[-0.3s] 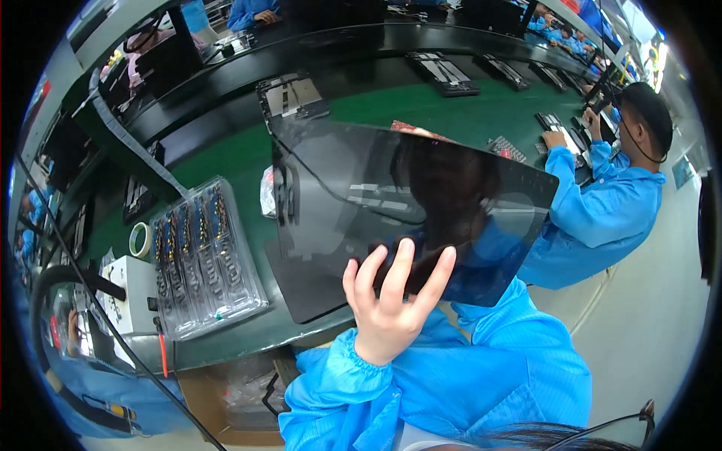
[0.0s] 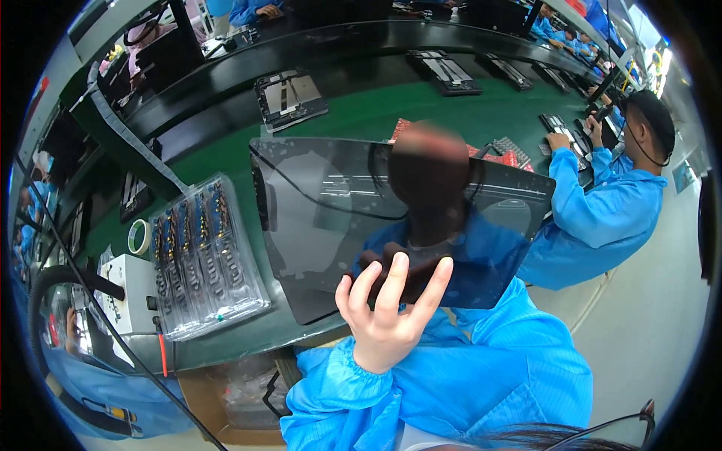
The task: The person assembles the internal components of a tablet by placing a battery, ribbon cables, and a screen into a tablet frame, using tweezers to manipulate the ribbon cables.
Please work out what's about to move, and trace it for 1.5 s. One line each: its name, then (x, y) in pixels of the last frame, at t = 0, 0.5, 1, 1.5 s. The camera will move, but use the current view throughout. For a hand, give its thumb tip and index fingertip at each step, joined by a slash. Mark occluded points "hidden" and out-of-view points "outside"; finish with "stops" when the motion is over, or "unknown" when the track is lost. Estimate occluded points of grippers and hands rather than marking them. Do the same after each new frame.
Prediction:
black tablet screen assembly: (400, 220) (341, 233) (347, 258) (390, 237)
left hand: (418, 282)/(445, 266) (392, 280)/(390, 260) (347, 352)/(353, 331) (330, 336)/(316, 309)
right hand: (400, 111)/(381, 76) (382, 171)/(350, 156) (398, 222)/(385, 199) (468, 208)/(458, 197)

